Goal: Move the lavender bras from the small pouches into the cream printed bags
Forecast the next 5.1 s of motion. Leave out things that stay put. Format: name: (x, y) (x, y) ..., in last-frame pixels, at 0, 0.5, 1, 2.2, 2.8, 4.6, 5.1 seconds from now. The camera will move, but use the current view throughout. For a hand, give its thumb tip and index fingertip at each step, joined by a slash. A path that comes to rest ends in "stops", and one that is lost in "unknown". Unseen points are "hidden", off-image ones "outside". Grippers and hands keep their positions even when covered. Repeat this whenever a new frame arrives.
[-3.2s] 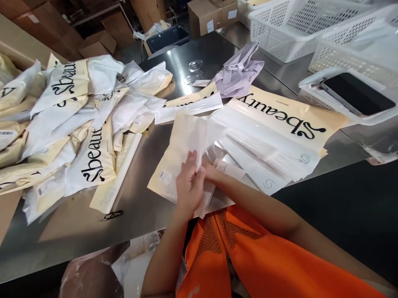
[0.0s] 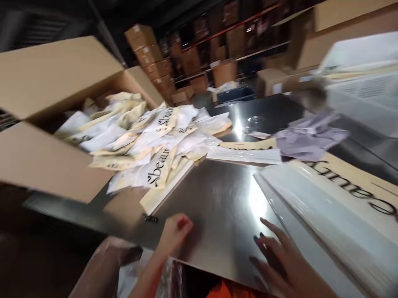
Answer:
cream and translucent printed pouch: (153, 170) (151, 169) (154, 153) (215, 206) (248, 210) (229, 211) (227, 238)
left hand: (189, 218)/(188, 223) (162, 176)/(158, 168) (126, 147)/(134, 145) (266, 240)/(272, 259) unknown
right hand: (263, 256)/(258, 238) (246, 268)/(244, 252) (250, 254)/(247, 239) (259, 235)/(261, 233) (306, 212)/(325, 210) unknown

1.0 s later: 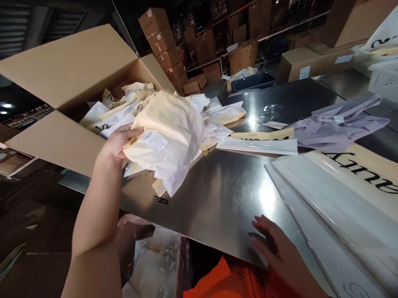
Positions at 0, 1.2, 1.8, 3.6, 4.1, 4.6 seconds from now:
cream and translucent printed pouch: (167, 139) (230, 190) (258, 197) (236, 195) (233, 218) (233, 218)
lavender bra: hidden hidden hidden hidden (235, 205) (250, 200)
left hand: (143, 131)/(149, 130) (273, 226)/(277, 245) unknown
right hand: (255, 237)/(253, 225) (265, 221)/(268, 219) (321, 204)/(345, 205) unknown

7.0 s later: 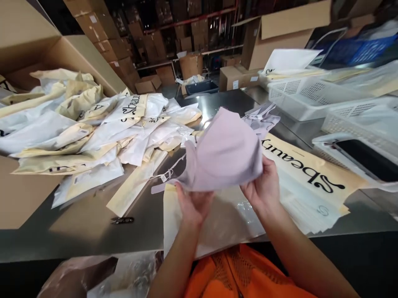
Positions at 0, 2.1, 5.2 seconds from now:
cream and translucent printed pouch: (211, 219) (211, 219) (214, 181)
lavender bra: (221, 153) (227, 201) hidden
left hand: (177, 181)/(197, 176) (160, 217)/(154, 201) (196, 220)/(197, 220)
right hand: (257, 153)/(245, 152) (258, 193)/(254, 170) unknown

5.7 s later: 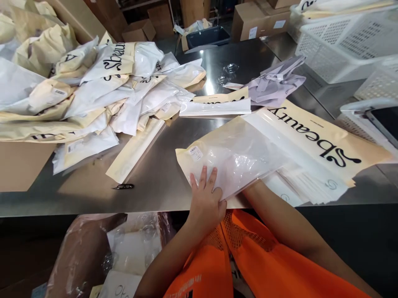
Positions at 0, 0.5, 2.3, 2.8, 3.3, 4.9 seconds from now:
cream and translucent printed pouch: (227, 157) (218, 158) hidden hidden hidden hidden
white and cream plastic pouch: (132, 109) (132, 109) hidden (127, 113) (87, 112) (203, 149)
left hand: (218, 195)/(219, 199) (193, 192)/(192, 210) unknown

